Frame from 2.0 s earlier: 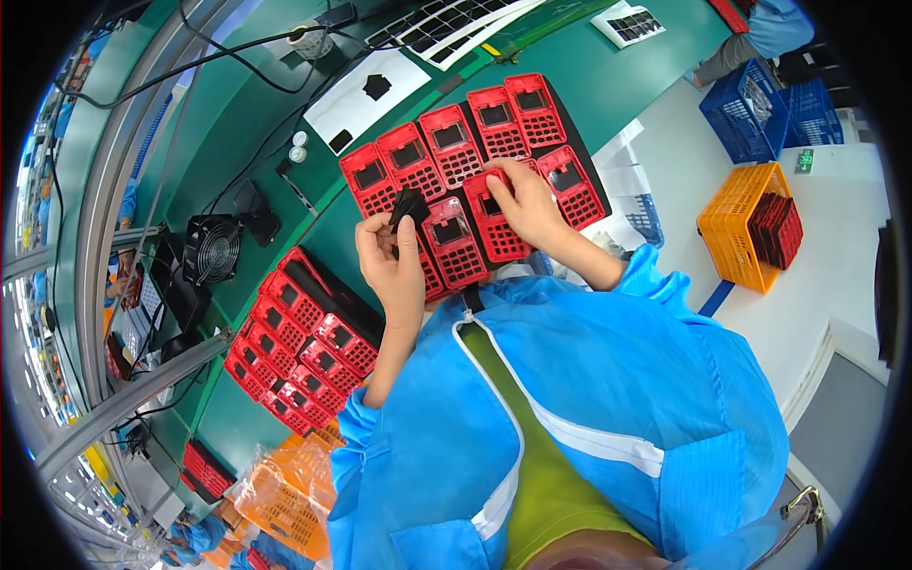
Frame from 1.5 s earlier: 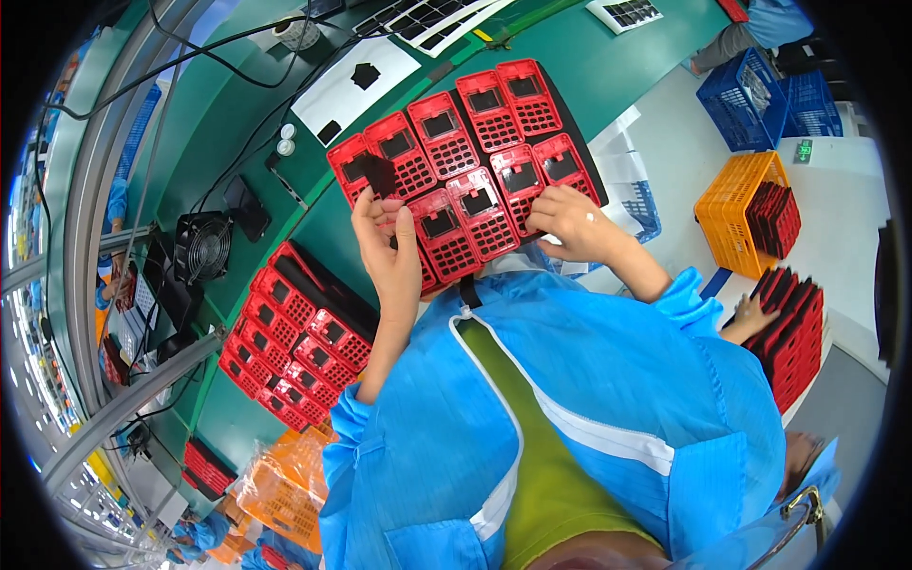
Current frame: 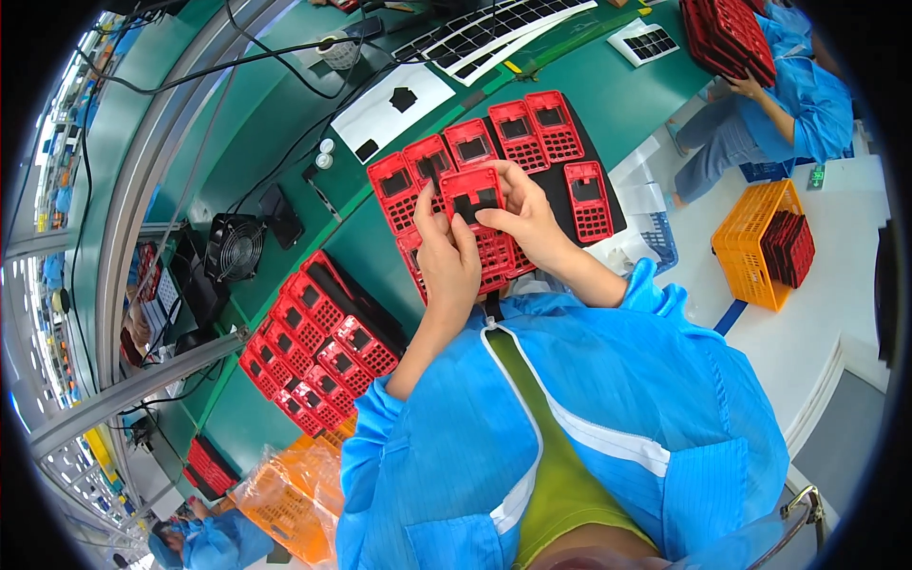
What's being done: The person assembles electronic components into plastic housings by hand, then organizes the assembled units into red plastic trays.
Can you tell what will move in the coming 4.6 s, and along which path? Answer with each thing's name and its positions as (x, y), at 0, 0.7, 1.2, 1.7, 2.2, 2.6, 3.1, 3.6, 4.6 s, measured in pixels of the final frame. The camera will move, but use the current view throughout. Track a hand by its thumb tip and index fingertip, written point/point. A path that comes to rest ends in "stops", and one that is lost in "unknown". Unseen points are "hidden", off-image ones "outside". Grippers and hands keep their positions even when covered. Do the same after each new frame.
red phone housing: (479, 217) (489, 224) (492, 221) (495, 220) (508, 218) (496, 214) (486, 213) (478, 212) (503, 219)
bunch of black film squares: (430, 174) (439, 183) (444, 162) (453, 169) (409, 170) (423, 155) (399, 146) (392, 155) (456, 176)
left hand: (457, 218)/(428, 189) (473, 215)/(439, 183) (474, 217)/(440, 171) (478, 211)/(438, 179) (421, 210)/(389, 179) (469, 207)/(406, 167) (465, 197)/(397, 161) (454, 208)/(391, 171) (485, 220)/(454, 185)
right hand: (480, 214)/(479, 171) (497, 217)/(484, 177) (503, 219)/(490, 171) (502, 213)/(489, 171) (515, 203)/(498, 164) (505, 203)/(489, 159) (495, 205)/(482, 161) (476, 187)/(471, 166) (508, 196)/(508, 169)

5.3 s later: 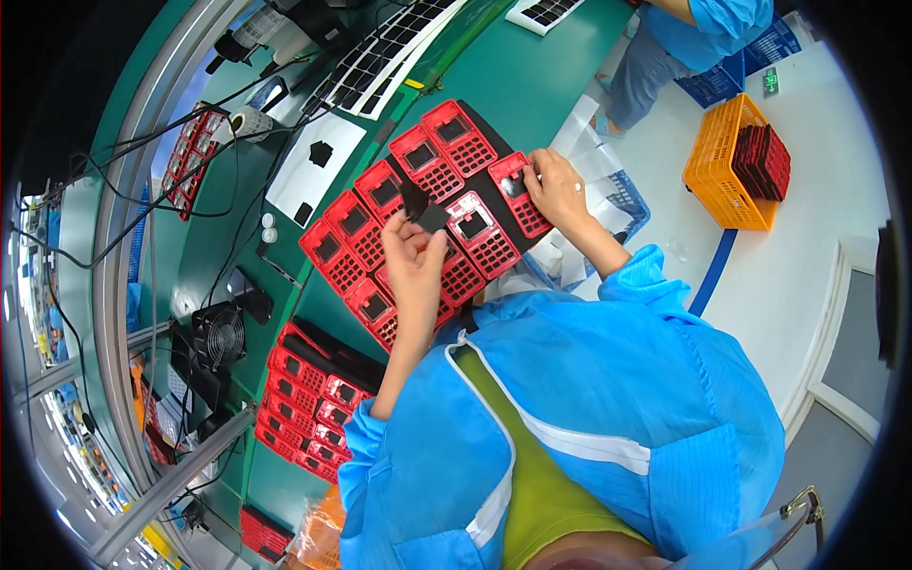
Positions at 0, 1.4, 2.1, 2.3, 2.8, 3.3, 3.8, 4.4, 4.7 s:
red phone housing: (522, 195) (459, 221) (463, 209) (462, 210) (481, 197) (499, 199) (499, 198) (508, 202) (507, 198)
bunch of black film squares: (419, 205) (421, 163) (409, 160) (419, 165) (434, 156) (460, 160) (459, 161) (478, 165) (473, 164)
left hand: (442, 233)/(406, 210) (431, 197)/(410, 178) (416, 199)/(408, 180) (432, 192)/(418, 182) (434, 182)/(430, 173) (463, 178)/(452, 172) (472, 183)/(460, 174) (489, 190)/(472, 176) (485, 185)/(470, 172)
right hand: (525, 167)/(533, 161) (456, 219)/(439, 173) (466, 194)/(453, 184) (471, 188)/(460, 176) (493, 175)/(483, 163) (496, 178)/(479, 167) (495, 174)/(479, 165) (497, 180)/(481, 172) (511, 172)/(495, 162)

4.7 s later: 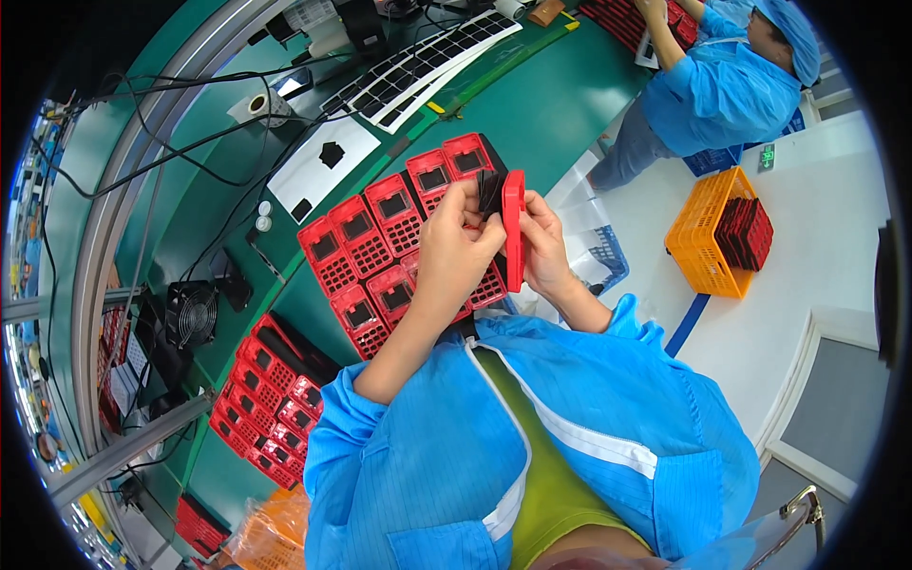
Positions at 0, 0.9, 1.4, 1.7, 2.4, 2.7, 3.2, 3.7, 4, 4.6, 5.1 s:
red phone housing: (513, 231) (654, 274) (608, 257) (599, 249) (633, 249) (632, 250) (633, 254) (542, 186) (438, 212) (399, 259) (418, 244)
bunch of black film squares: (490, 192) (594, 258) hidden hidden hidden hidden hidden hidden hidden hidden hidden
black film square: hidden hidden hidden hidden hidden hidden hidden (543, 170) (432, 196) (385, 247) (409, 235)
left hand: (497, 215)/(485, 199) (578, 243)/(591, 226) (620, 221)/(615, 226) (604, 221)/(598, 223) (597, 210)/(588, 212) (596, 219)/(592, 219) (595, 232)/(615, 202) (528, 175)/(512, 149) (410, 208)/(393, 190) (369, 258)/(351, 236) (413, 242)/(392, 227)
right hand: (520, 208)/(507, 196) (665, 259)/(653, 245) (621, 237)/(611, 227) (614, 230)/(605, 222) (650, 235)/(641, 230) (648, 238)/(641, 232) (648, 242)/(640, 236) (559, 170)/(560, 161) (447, 204)/(448, 178) (396, 249)/(380, 203) (423, 192)/(404, 195)

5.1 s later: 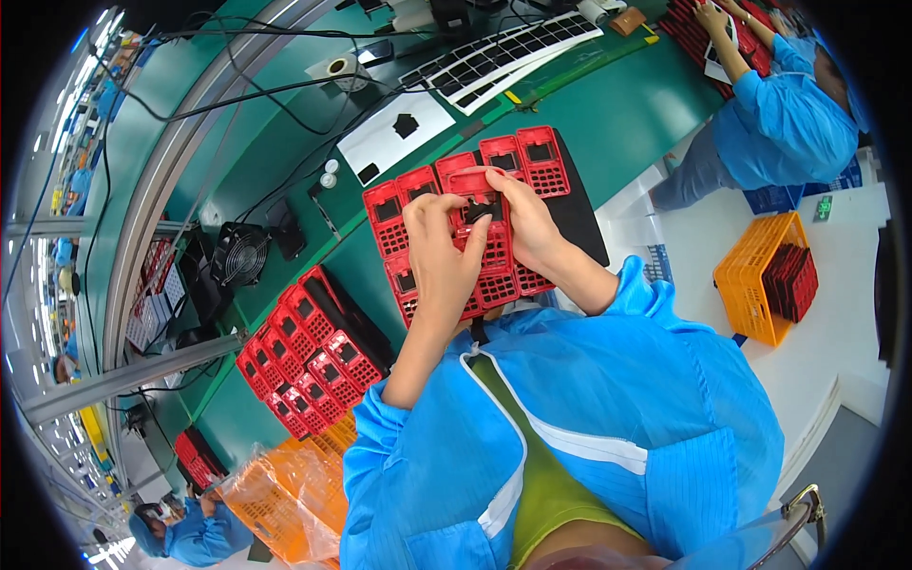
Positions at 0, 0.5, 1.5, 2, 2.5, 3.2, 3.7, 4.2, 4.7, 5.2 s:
red phone housing: (493, 282) (493, 282) (493, 282) (493, 282) (493, 282) (493, 282) (491, 264) (448, 290) (322, 398) (315, 402)
red phone housing: (533, 275) (533, 275) (533, 275) (533, 275) (533, 275) (533, 275) (528, 253) (491, 270) (342, 378) (338, 384)
red phone housing: (482, 221) (503, 216) (562, 234) (550, 238) (550, 238) (550, 238) (563, 236) (538, 236) (363, 349) (365, 357)
black tray of red housings: (482, 235) (482, 235) (482, 235) (482, 235) (482, 235) (482, 235) (482, 227) (450, 234) (317, 358) (314, 362)
black film square: (476, 209) (503, 202) (354, 291) (590, 215) hidden hidden hidden hidden hidden hidden
left hand: (478, 218)/(461, 199) (499, 213)/(482, 193) (343, 299)/(341, 298) (512, 238)/(497, 198) (358, 261)/(356, 251) (355, 284)/(352, 275) (391, 267)/(389, 265) (367, 283)/(366, 279) (275, 411)/(280, 407) (272, 423)/(289, 408)
right hand: (495, 172)/(476, 172) (514, 168)/(490, 170) (564, 200)/(569, 190) (592, 227)/(597, 215) (643, 261)/(649, 261) (641, 253)/(651, 247) (580, 204)/(586, 199) (570, 184)/(567, 176) (373, 317)/(377, 299) (344, 300)/(339, 310)

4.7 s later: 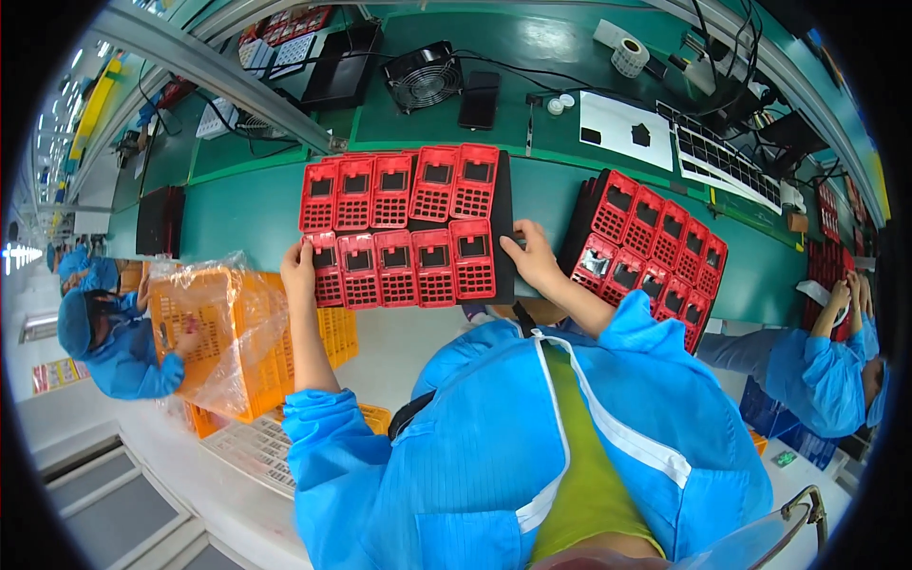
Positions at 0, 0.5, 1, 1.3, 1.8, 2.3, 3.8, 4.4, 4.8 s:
red phone housing: (396, 269) (377, 266) stops
red phone housing: (433, 268) (414, 270) (412, 261) stops
red phone housing: (473, 259) (459, 267) (451, 258) stops
black tray of red housings: (408, 228) (395, 228) (389, 221) stops
red phone housing: (614, 207) (614, 207) (614, 207) (616, 204) (638, 216) (660, 225) (681, 223) (708, 196) (708, 196)
small bunch of black film squares: hidden hidden hidden hidden hidden hidden (614, 171) (632, 169) (645, 168)
left hand: (307, 241)/(312, 241) (287, 250)/(311, 249) (279, 237)/(284, 230) (529, 231)/(535, 223) (605, 202)/(601, 184) (609, 212)/(604, 198) (614, 204)/(600, 173) (632, 202)/(624, 175) (640, 203)/(632, 177)
right hand: (500, 240)/(511, 229) (497, 205)/(467, 207) (598, 183)/(621, 157) (622, 187)/(631, 178) (615, 224)/(633, 177) (629, 207)/(635, 185) (648, 197)/(630, 194) (648, 203)/(665, 177) (642, 212)/(666, 179)

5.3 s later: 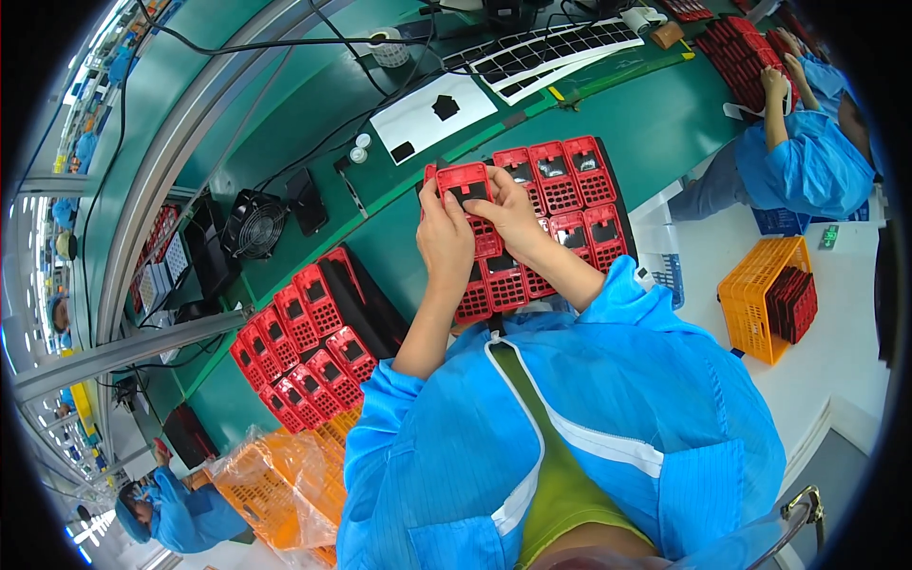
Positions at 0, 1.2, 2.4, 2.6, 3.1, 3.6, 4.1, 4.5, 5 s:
red phone housing: (470, 209) (480, 206) hidden hidden hidden hidden (511, 173) stops
red phone housing: (517, 175) (517, 175) (488, 194) (479, 196) (487, 196) (505, 210) (513, 199) (522, 181) (522, 179)
small bunch of black film squares: hidden (443, 179) (455, 144) (439, 146) (445, 143) (478, 145) (506, 184) (470, 186) (470, 166)
left hand: (449, 194)/(436, 179) (463, 202)/(444, 188) (478, 179)/(449, 159) (463, 181)/(435, 162) (466, 187)/(438, 154) (483, 190)/(467, 152) (509, 196)/(491, 184) (465, 202)/(453, 194) (479, 192)/(460, 176)
right hand: (468, 202)/(468, 174) (488, 167)/(477, 164) (492, 176)/(489, 162) (489, 192)/(485, 163) (486, 194)/(487, 158) (511, 207)/(496, 170) (524, 156)/(501, 160) (518, 151)/(518, 142) (565, 139)/(564, 128)

